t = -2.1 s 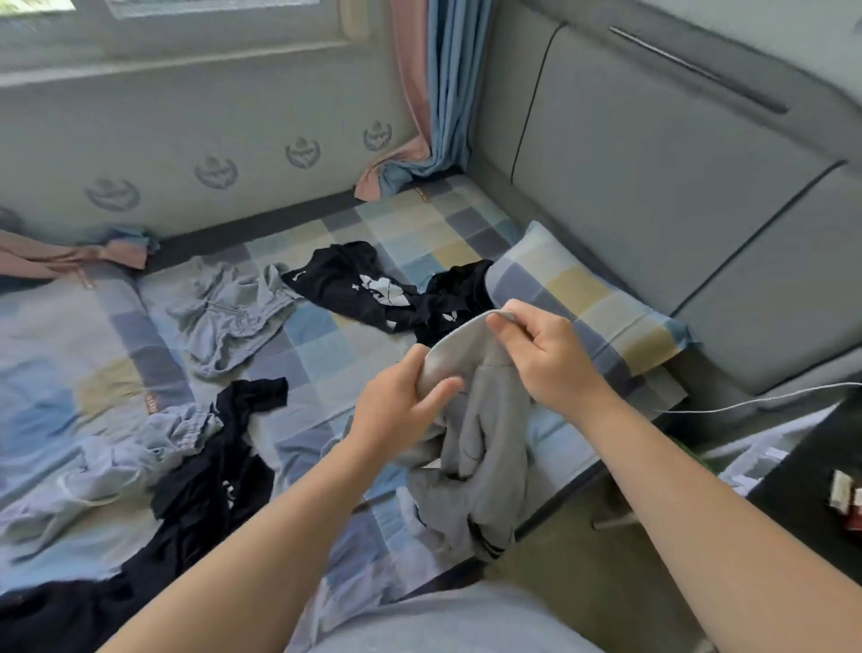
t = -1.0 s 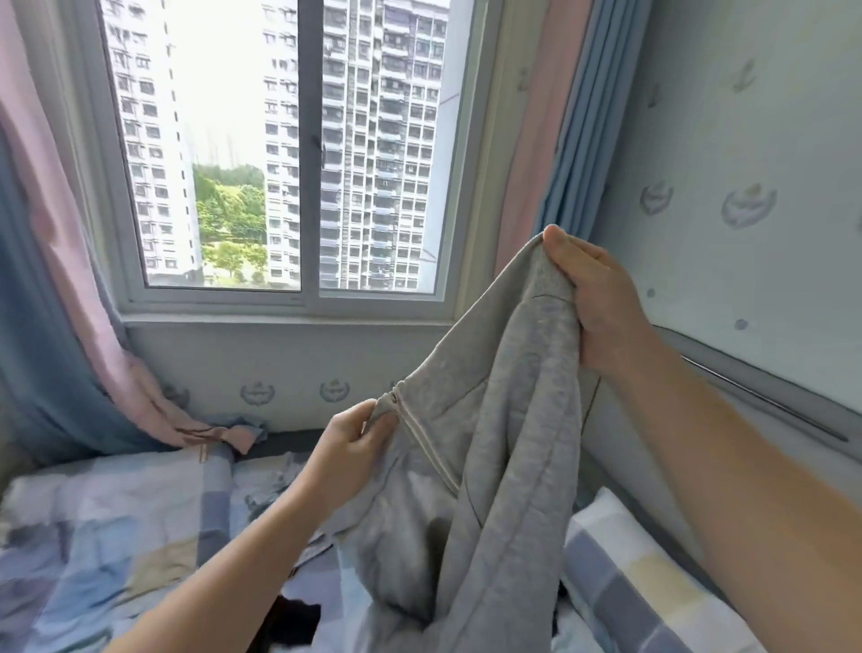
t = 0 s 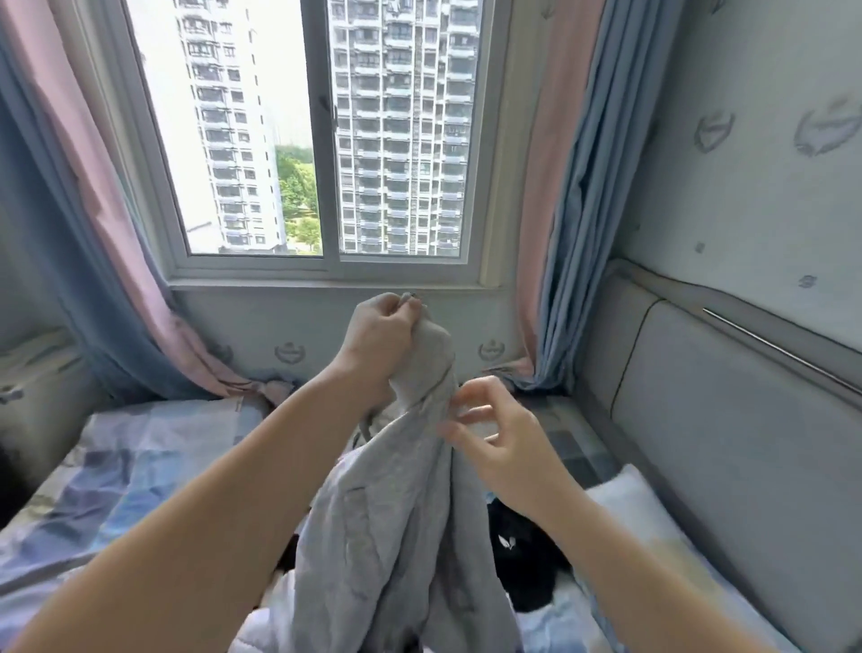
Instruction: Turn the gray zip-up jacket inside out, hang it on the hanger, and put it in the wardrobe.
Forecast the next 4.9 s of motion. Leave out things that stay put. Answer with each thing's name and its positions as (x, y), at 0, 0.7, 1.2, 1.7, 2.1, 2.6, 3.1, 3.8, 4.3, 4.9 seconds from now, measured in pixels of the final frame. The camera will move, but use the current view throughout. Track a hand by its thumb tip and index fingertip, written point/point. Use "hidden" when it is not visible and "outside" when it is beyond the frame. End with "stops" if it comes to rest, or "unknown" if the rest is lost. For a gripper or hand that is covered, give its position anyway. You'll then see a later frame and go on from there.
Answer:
gray zip-up jacket: (397, 512) (492, 570) (517, 598) (496, 578) (469, 548) (444, 529) (519, 560) (509, 529) (472, 574) (448, 617)
left hand: (415, 303)/(424, 321) (462, 356)/(465, 370) (529, 526)/(506, 497) (460, 389)/(469, 411) (488, 314)/(482, 346) (430, 305)/(436, 319) (468, 475)/(452, 479) (491, 519)/(452, 473) (410, 460)/(439, 453) (434, 459)/(450, 459)
right hand: (440, 424)/(451, 409) (500, 512)/(498, 518) (538, 457)/(526, 459) (533, 443)/(538, 445) (480, 439)/(490, 422) (486, 520)/(484, 528) (533, 437)/(519, 447) (549, 389)/(540, 387) (544, 439)/(535, 435) (476, 573)/(474, 578)

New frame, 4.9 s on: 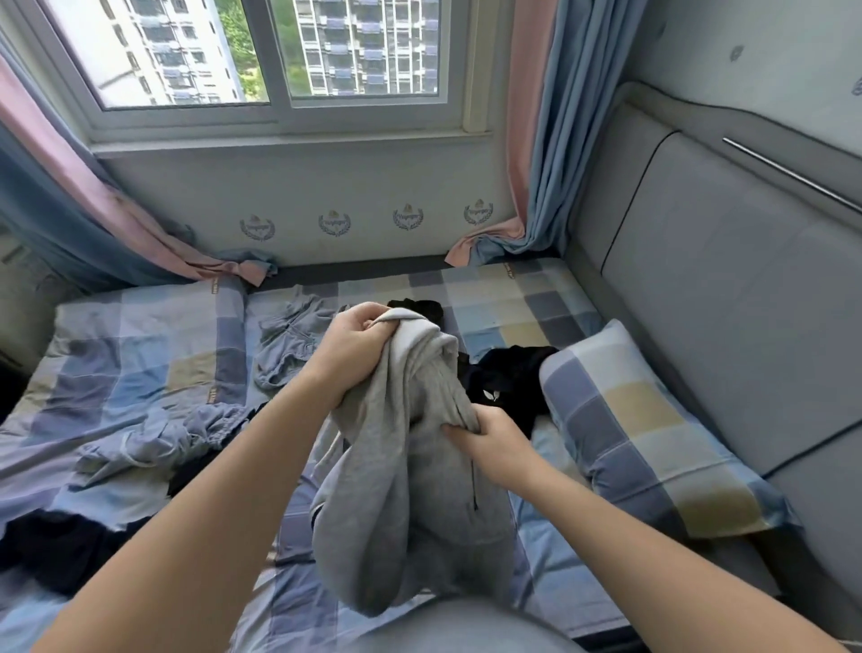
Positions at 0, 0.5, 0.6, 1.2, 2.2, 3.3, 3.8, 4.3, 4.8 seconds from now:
gray zip-up jacket: (411, 464) (452, 437) (459, 410) (468, 440) (407, 500) (464, 442) (454, 479) (443, 494) (439, 502)
left hand: (391, 318)/(409, 318) (435, 410)/(416, 381) (455, 430)/(423, 399) (417, 422)/(413, 408) (355, 438)/(362, 435) (419, 427)/(384, 426) (368, 443)/(381, 435) (361, 436)/(391, 448) (372, 458)/(391, 460)
right hand: (441, 425)/(439, 429) (486, 364)/(474, 374) (492, 351)/(476, 357) (519, 358)/(489, 355) (449, 407)/(427, 472) (470, 361)/(472, 359) (504, 371)/(505, 374) (522, 387)/(494, 403) (508, 411)/(479, 414)

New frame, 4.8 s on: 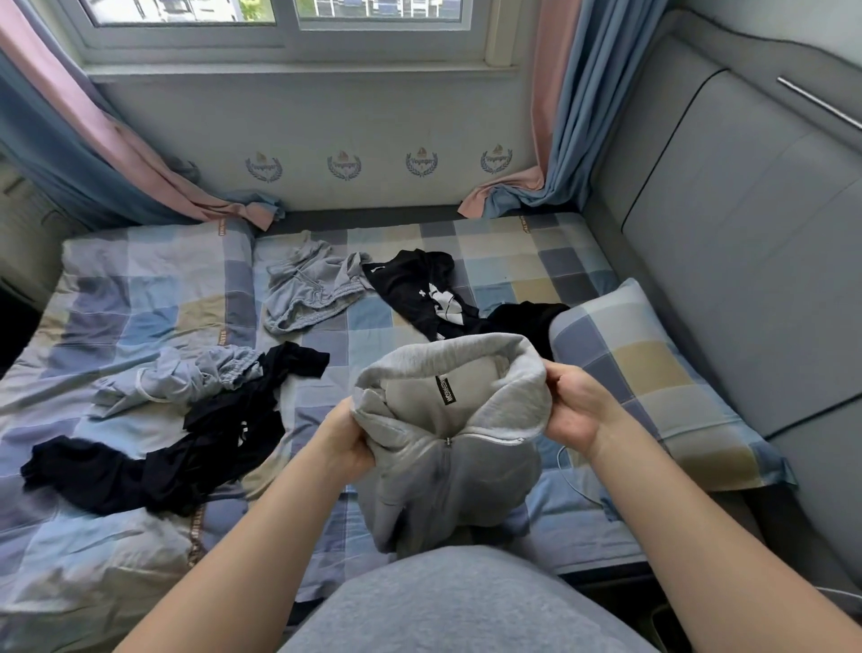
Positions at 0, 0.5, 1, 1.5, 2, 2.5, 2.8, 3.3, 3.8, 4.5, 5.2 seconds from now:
gray zip-up jacket: (451, 442) (435, 450) (419, 464) (301, 561) outside outside hidden hidden hidden hidden hidden
left hand: (386, 397)/(404, 400) (406, 370)/(384, 404) (366, 409)/(373, 412) (321, 439)/(329, 467) outside outside unknown
right hand: (525, 357)/(495, 359) (490, 364)/(457, 377) (526, 427)/(513, 400) (454, 623)/(407, 561) outside unknown

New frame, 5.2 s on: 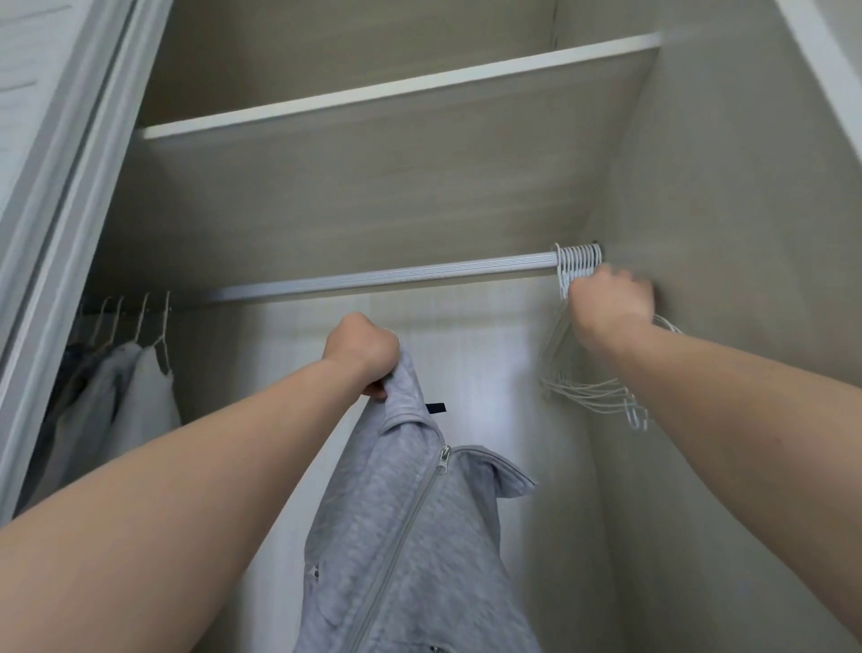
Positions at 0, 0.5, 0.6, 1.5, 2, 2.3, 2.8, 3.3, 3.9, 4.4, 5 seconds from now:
gray zip-up jacket: (404, 532) (389, 551) (372, 555) hidden hidden hidden hidden hidden hidden hidden hidden
white wire hanger: (563, 330) (516, 306) (515, 320) (478, 376) hidden hidden hidden hidden hidden hidden hidden
left hand: (374, 346)/(385, 356) (344, 324)/(355, 337) (328, 316)/(340, 326) outside unknown
right hand: (598, 299)/(589, 288) (556, 296)/(557, 289) (554, 307)/(551, 306) (512, 144)/(509, 148) unknown

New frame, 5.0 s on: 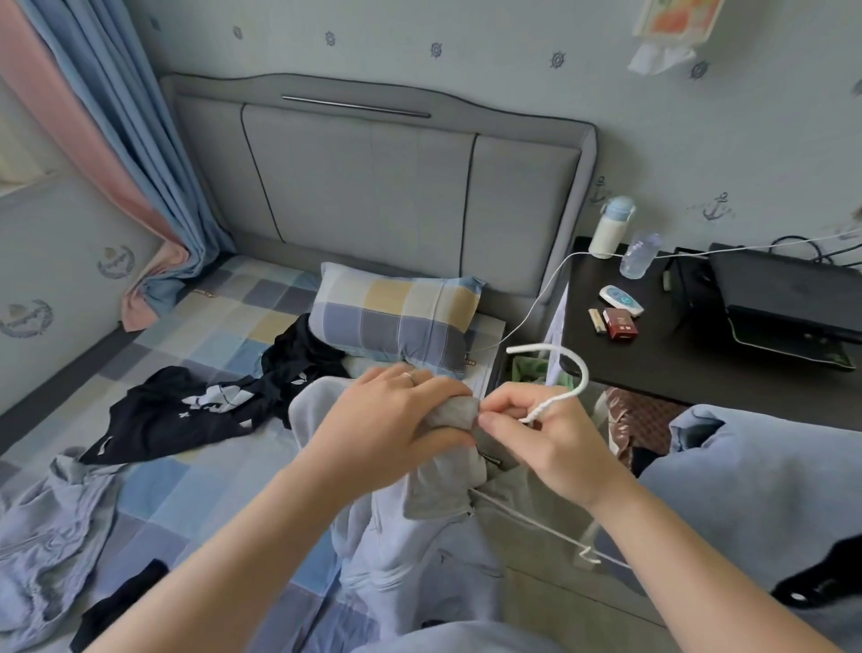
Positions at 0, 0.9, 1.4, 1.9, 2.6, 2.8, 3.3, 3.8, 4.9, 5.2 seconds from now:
gray zip-up jacket: (411, 518) (395, 514) (405, 511) (400, 521) (380, 508) (392, 511) (467, 503) (457, 511) (431, 480) (430, 495)
white wire hanger: (505, 451) (422, 365) (404, 351) (408, 370) (361, 398) (379, 406) (423, 363) (477, 379) (511, 382) (515, 381)
left hand: (475, 433)/(466, 394) (403, 344)/(404, 368) (394, 330)/(402, 350) (393, 348)/(409, 362) (353, 391)/(342, 417) (378, 409)/(361, 439) (431, 365)/(440, 369) (408, 398)/(412, 378) (345, 410)/(330, 397) (304, 405)/(282, 398)
right hand: (480, 418)/(479, 435) (536, 414)/(527, 394) (433, 460)/(431, 449) (442, 530)/(454, 502) (557, 413)/(547, 407) (559, 389)/(546, 391) (446, 395)/(452, 349) (487, 388)/(490, 407) (524, 384)/(534, 412) (521, 383)/(529, 414)

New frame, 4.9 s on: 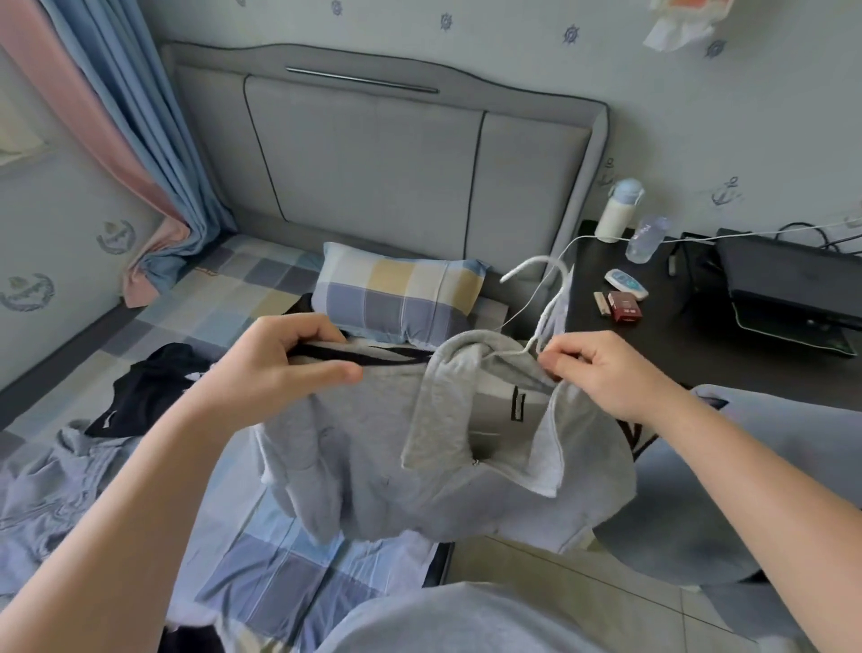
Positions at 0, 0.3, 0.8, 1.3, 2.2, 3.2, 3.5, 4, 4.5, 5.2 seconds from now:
gray zip-up jacket: (444, 444) (443, 458) (470, 469) (427, 452) (467, 441) outside outside outside outside hidden
white wire hanger: (525, 350) (529, 349) (475, 357) (412, 330) (424, 319) outside outside hidden hidden hidden
left hand: (363, 372)/(346, 361) (318, 372)/(297, 363) (409, 392)/(400, 404) (354, 361)/(351, 368) (371, 355)/(359, 371) outside outside outside outside unknown
right hand: (537, 355)/(546, 381) (536, 351)/(543, 381) (488, 359)/(493, 384) (557, 405)/(550, 386) (615, 311)/(587, 334) outside outside unknown

